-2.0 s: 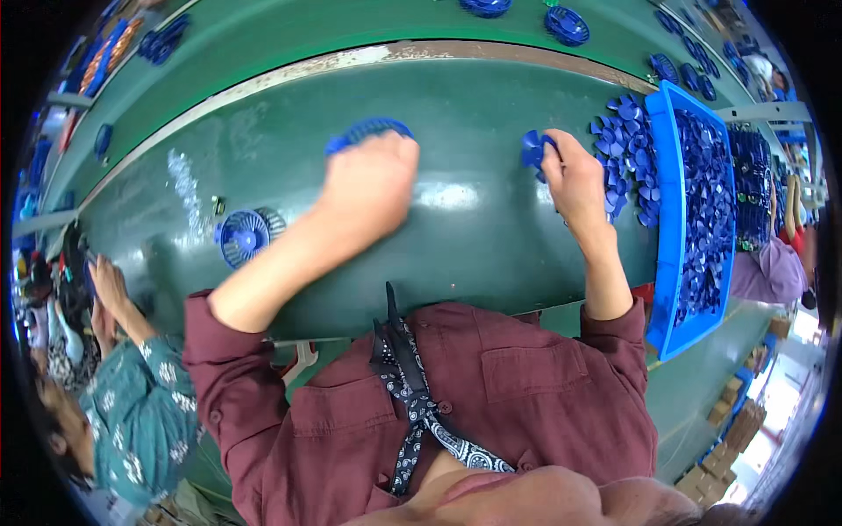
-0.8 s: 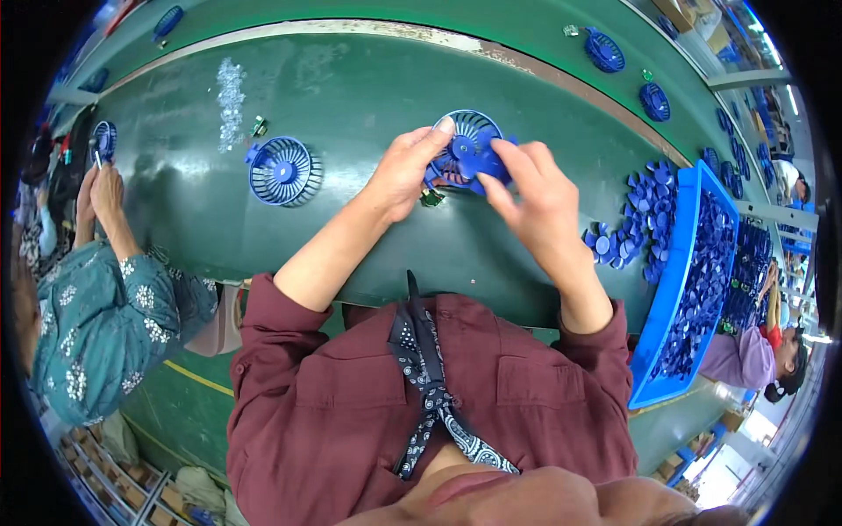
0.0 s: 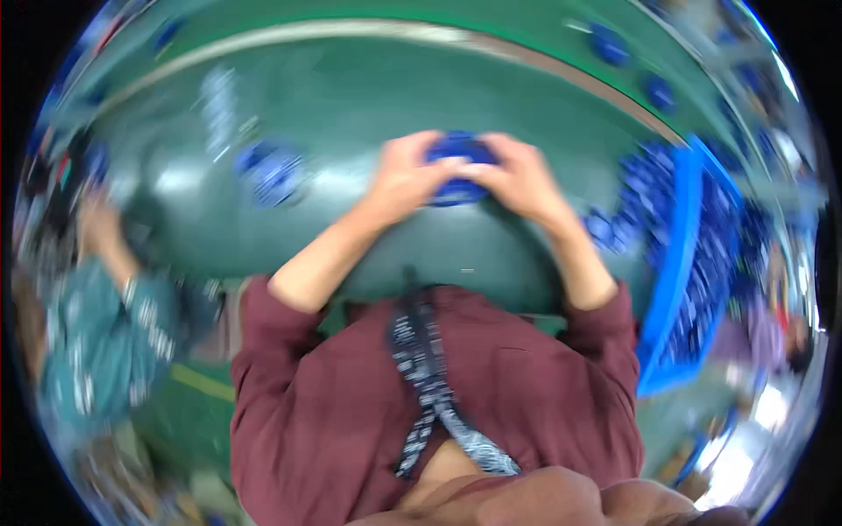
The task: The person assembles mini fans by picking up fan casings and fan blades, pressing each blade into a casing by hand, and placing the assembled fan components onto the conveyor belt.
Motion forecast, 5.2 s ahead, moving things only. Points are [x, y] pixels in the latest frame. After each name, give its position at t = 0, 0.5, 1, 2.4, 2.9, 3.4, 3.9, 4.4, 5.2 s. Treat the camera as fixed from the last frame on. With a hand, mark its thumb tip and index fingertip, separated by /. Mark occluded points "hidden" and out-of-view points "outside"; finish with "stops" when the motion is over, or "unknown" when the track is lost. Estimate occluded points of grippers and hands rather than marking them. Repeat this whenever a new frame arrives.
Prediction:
blue fan casing with circuit board: [458, 168] [480, 183] [573, 62] stops
blue fan blade: [458, 160] [483, 178] [573, 64] stops
blue fan casing with circuit board: [271, 174] [271, 174] [280, 177] [350, 178] [346, 184] [343, 186] [340, 183] [326, 186] [355, 239]
left hand: [461, 161]/[449, 150] [444, 163]/[441, 142] [282, 164]/[269, 148] [384, 212]/[374, 173] [374, 214]/[361, 177] [342, 189]/[342, 166] [345, 191]/[342, 167] [357, 227]/[348, 190] [357, 248]/[355, 227]
right hand: [461, 169]/[471, 151] [447, 182]/[459, 152] [577, 73]/[566, 77] [405, 204]/[406, 198] [397, 218]/[394, 209] [387, 224]/[384, 221] [388, 226]/[382, 226] [374, 221]/[365, 223] [399, 249]/[376, 234]

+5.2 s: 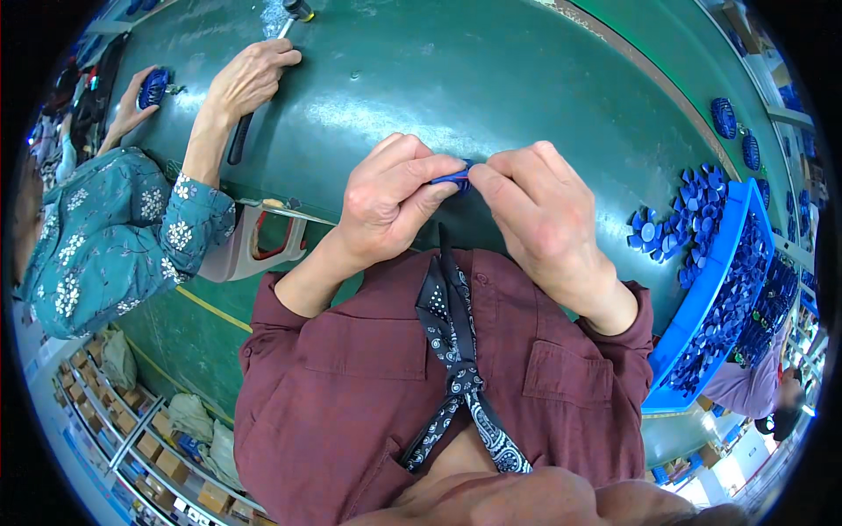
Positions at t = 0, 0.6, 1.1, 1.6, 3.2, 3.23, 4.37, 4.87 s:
blue fan casing with circuit board: [451, 178] [466, 192] [432, 136] [427, 137] [384, 141] [385, 141] [486, 264] [483, 267]
left hand: [454, 188]/[458, 165] [460, 173]/[471, 160] [417, 82]/[415, 86] [428, 165]/[428, 131] [402, 180]/[385, 154] [402, 179]/[387, 155] [464, 318]/[515, 232] [464, 321]/[514, 240]
right hand: [498, 201]/[484, 179] [511, 186]/[499, 169] [452, 175]/[446, 130] [446, 172]/[436, 129] [300, 67]/[291, 57] [301, 67]/[295, 59] [549, 193]/[536, 191] [531, 217]/[518, 220]

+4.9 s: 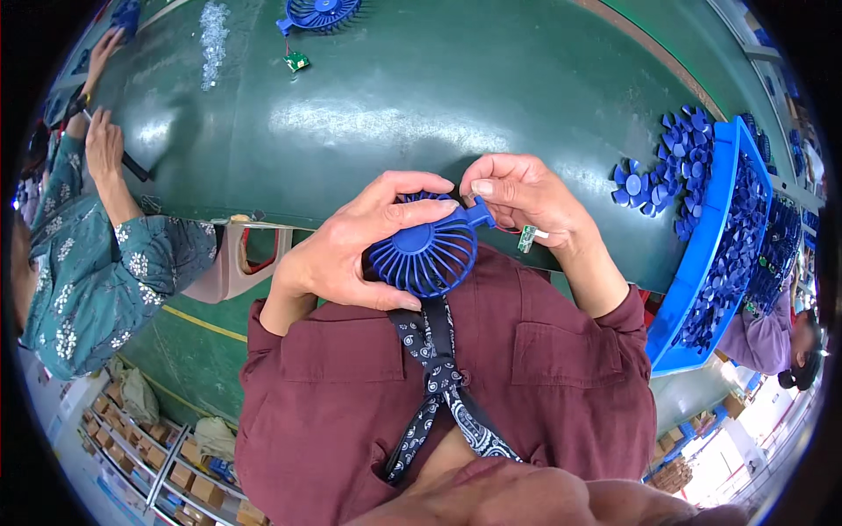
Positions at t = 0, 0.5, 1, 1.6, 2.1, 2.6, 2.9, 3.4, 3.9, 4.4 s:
blue fan casing with circuit board: [421, 245] [415, 245] [409, 257] [411, 246] [412, 237] [415, 232] [421, 233] [422, 236] stops
left hand: [413, 308]/[450, 210] [407, 314]/[443, 209] [402, 316]/[432, 222] [404, 307]/[435, 210] [404, 299]/[438, 201] [408, 295]/[441, 195] [411, 294]/[446, 197] stops
right hand: [477, 184]/[465, 190] [476, 188]/[464, 194] [469, 202]/[455, 207] [471, 195]/[457, 197] [466, 183]/[459, 191] [469, 181]/[461, 191] [471, 179]/[462, 186] [477, 182]/[462, 176] [480, 178]/[461, 177] [478, 185]/[461, 188]

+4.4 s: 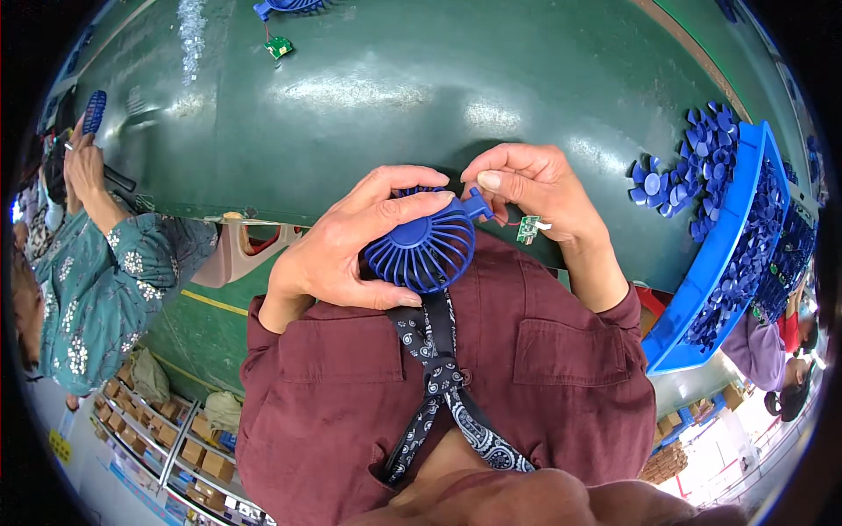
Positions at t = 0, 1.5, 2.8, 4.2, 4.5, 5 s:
blue fan casing with circuit board: [418, 239] [418, 249] [433, 237] [498, 177] [606, 174] hidden
blue fan blade: [651, 183] [651, 183] [651, 183] [466, 135] [554, 139] hidden
left hand: [414, 304]/[446, 200] [415, 308]/[443, 210] [409, 279]/[422, 173] [451, 120]/[453, 99] [483, 114]/[476, 95] outside
right hand: [485, 177]/[467, 178] [480, 193]/[463, 192] [488, 192]/[462, 174] [497, 149]/[522, 116] [484, 133]/[496, 115] [678, 56]/[687, 58]

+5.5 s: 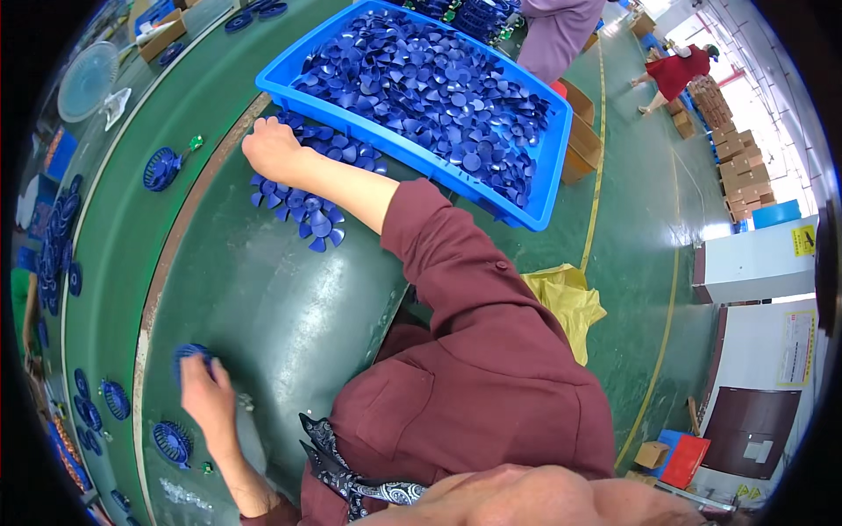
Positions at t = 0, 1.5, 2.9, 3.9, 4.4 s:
blue fan casing with circuit board: [193, 364] [219, 412] [145, 189] stops
blue fan blade: hidden [215, 410] [145, 189] stops
blue fan casing with circuit board: [116, 400] [116, 400] [179, 349] [214, 401] [211, 405]
blue fan blade: hidden hidden [267, 132] [244, 379] [225, 430]
left hand: [209, 361]/[200, 357] [230, 392]/[227, 377] [162, 364]/[164, 354] [214, 394]/[212, 383] [198, 402]/[209, 379]
right hand: [257, 156]/[259, 152] [249, 401]/[239, 396] [279, 131]/[272, 113] [265, 333]/[248, 328] [256, 383]/[231, 375]

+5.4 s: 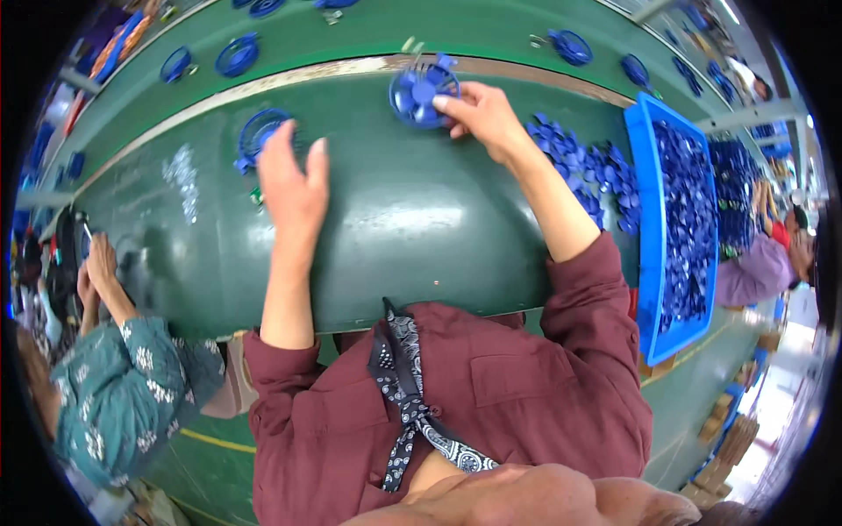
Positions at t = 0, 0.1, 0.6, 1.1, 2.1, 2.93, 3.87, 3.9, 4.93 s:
blue fan casing with circuit board: [424, 95] [462, 41] stops
blue fan blade: [424, 92] [462, 41] stops
blue fan casing with circuit board: hidden outside outside outside [368, 160] [372, 185] [506, 8] stops
blue fan blade: hidden hidden [539, 106] [468, 146] [435, 171] [366, 178] [506, 8] stops
blue fan casing with circuit board: [238, 55] [238, 55] [238, 55] [238, 55] [238, 55] [238, 55] [358, 52] [368, 60] [354, 164]
blue fan blade: hidden hidden hidden hidden hidden hidden [557, 147] [560, 148] [448, 190]
left hand: [320, 146]/[290, 123] [312, 154]/[284, 130] [359, 55]/[350, 30] [379, 23]/[379, 20] [354, 138]/[375, 144] [389, 179]/[385, 167] [379, 72]/[382, 62] [391, 82]/[393, 71] [346, 148]/[364, 156]
right hand: [435, 104]/[438, 99] [484, 97]/[498, 77] [542, 125]/[542, 113] [487, 168]/[488, 145] [448, 180]/[456, 148] [395, 191]/[400, 167] [566, 139]/[571, 123] [566, 149]/[571, 130] [460, 199]/[457, 173]

